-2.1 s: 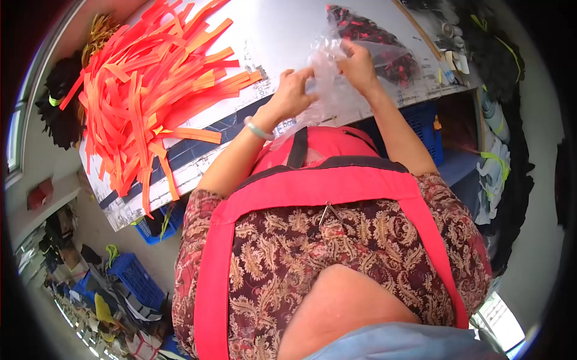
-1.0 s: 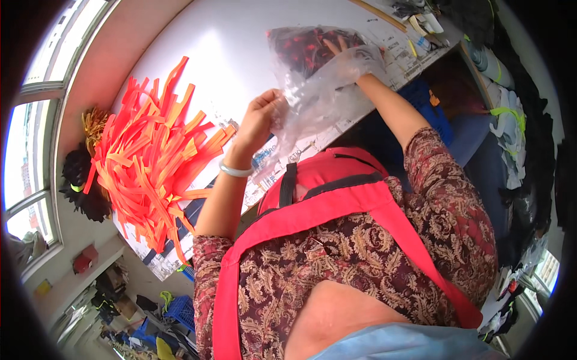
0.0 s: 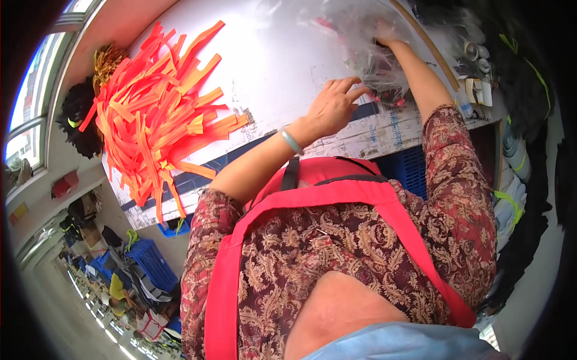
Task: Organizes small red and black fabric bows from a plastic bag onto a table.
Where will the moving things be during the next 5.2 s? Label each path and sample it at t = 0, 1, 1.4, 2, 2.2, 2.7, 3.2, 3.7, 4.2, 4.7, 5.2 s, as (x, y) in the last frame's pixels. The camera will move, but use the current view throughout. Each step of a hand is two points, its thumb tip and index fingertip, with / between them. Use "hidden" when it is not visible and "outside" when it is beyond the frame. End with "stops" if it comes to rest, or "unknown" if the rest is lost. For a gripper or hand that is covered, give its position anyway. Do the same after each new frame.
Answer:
clear plastic bag: (361, 31) (376, 14) (375, 14) (327, 29) (327, 29) (327, 29) (367, 17) (401, 28) (371, 27) (379, 29) (403, 14)
large bunch of red and black bows: hidden hidden (391, 19) (275, 64) (260, 81) (260, 90) stops
small handful of red and black bows: hidden hidden hidden hidden hidden hidden hidden hidden hidden (380, 22) (407, 0)
left hand: (355, 105)/(368, 90) (277, 117)/(278, 105) (274, 118)/(276, 108) (281, 129)/(282, 121) (276, 134)/(277, 125) (239, 147)/(228, 138) (236, 149)/(227, 142) (262, 136)/(260, 125) (268, 140)/(268, 134) (265, 137)/(267, 133) (262, 181)/(264, 177)
right hand: (362, 26)/(368, 14) (378, 15)/(384, 15) (384, 19)/(384, 16) (269, 68)/(266, 62) (261, 89)/(258, 66) (289, 50)/(287, 40) (374, 28)/(386, 18) (401, 41)/(405, 36) (353, 24)/(349, 22) (359, 24)/(361, 24) (397, 5)/outside

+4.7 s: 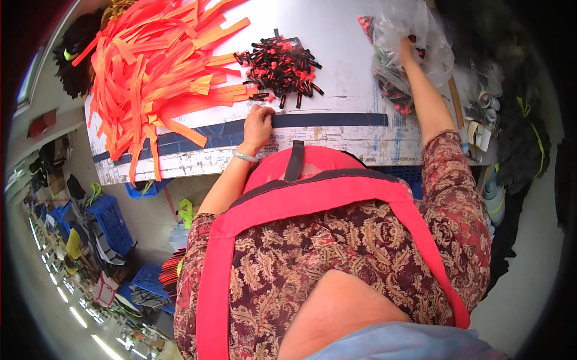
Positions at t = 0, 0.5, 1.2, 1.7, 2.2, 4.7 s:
clear plastic bag: (410, 47) (446, 47) (347, 62) stops
small handful of red and black bows: (411, 40) (451, 35) (292, 54) hidden hidden hidden
left hand: (268, 115)/(271, 112) (252, 159)/(254, 155) (247, 169)/(249, 166) (214, 179)/(215, 176) (189, 191)/(189, 188) (164, 298)/(153, 295)
right hand: (391, 35)/(392, 35) (440, 35)/(443, 31) (292, 68)/(291, 42) (306, 165)/(309, 165) (284, 243)/(287, 231) (452, 280)/(460, 280)

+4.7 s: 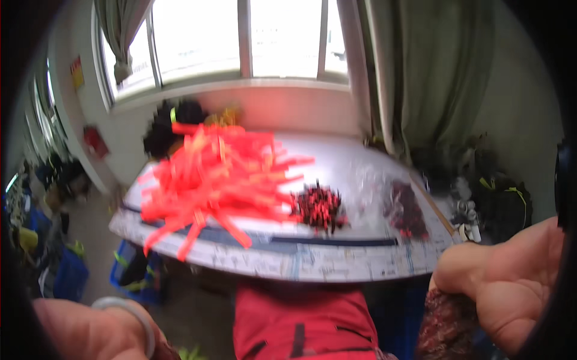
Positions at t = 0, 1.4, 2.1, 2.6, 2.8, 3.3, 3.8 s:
clear plastic bag: (371, 193) (411, 182) (404, 178) (389, 177) stops
left hand: (101, 346)/(92, 328) (303, 262)/(306, 260) (295, 264)/(298, 260) (294, 258)/(297, 253) (299, 252)/(300, 241) (335, 242)/(340, 229) (293, 252)/(293, 239)
right hand: (518, 275)/(522, 262) (431, 197)/(432, 197) (406, 197)/(409, 190) (361, 222)/(360, 220) (356, 221)/(355, 219) (351, 218)/(353, 216) (359, 202)/(360, 194)

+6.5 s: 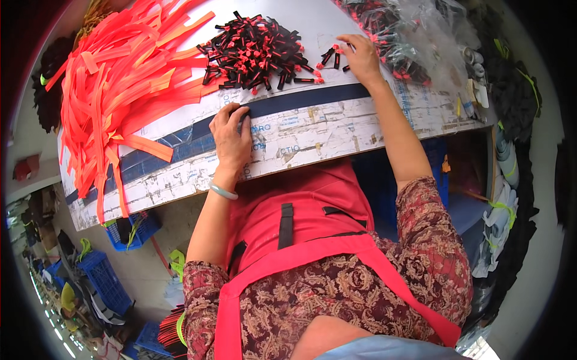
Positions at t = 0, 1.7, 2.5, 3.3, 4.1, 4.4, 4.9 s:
small cluster of red and black bows: (334, 56) (347, 52) (347, 52) (339, 56) (353, 39) (363, 46) (363, 46)
right hand: (340, 45)/(338, 40) (332, 64)/(333, 62) (302, 62)/(305, 58) (328, 64)/(330, 48) (341, 39)/(344, 30) (295, 49)/(289, 38) (322, 58)/(322, 44)

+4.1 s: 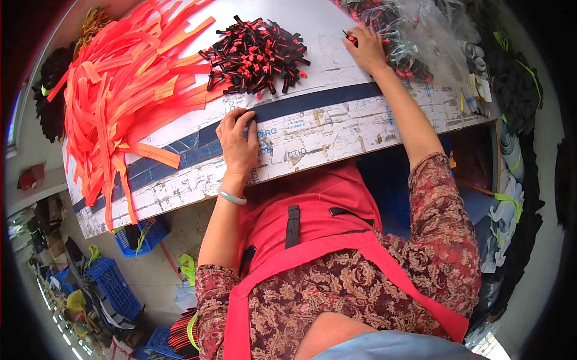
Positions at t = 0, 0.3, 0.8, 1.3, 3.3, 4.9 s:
small cluster of red and black bows: (357, 40) (365, 49) stops
right hand: (345, 39)/(348, 30) (299, 50)/(292, 40) (327, 59)/(326, 44) (338, 65)/(342, 58) (322, 58)/(323, 54) (310, 70)/(312, 64)

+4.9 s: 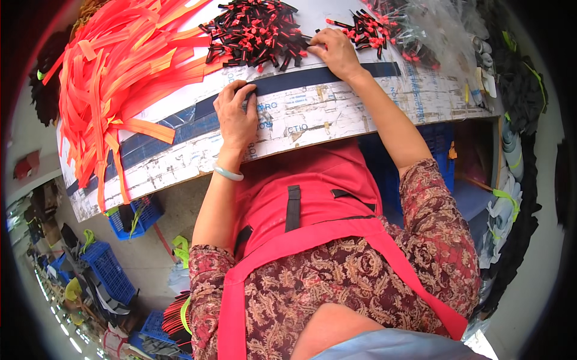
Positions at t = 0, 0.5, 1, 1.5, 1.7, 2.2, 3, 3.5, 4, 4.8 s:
right hand: (312, 47)/(315, 42) (327, 46)/(326, 37) (305, 43)/(308, 38) (326, 45)/(328, 36) (325, 43)/(328, 37) (322, 46)/(325, 43) (308, 49)/(311, 44) (291, 51)/(296, 44) (339, 42)/(340, 34) (308, 47)/(311, 38)

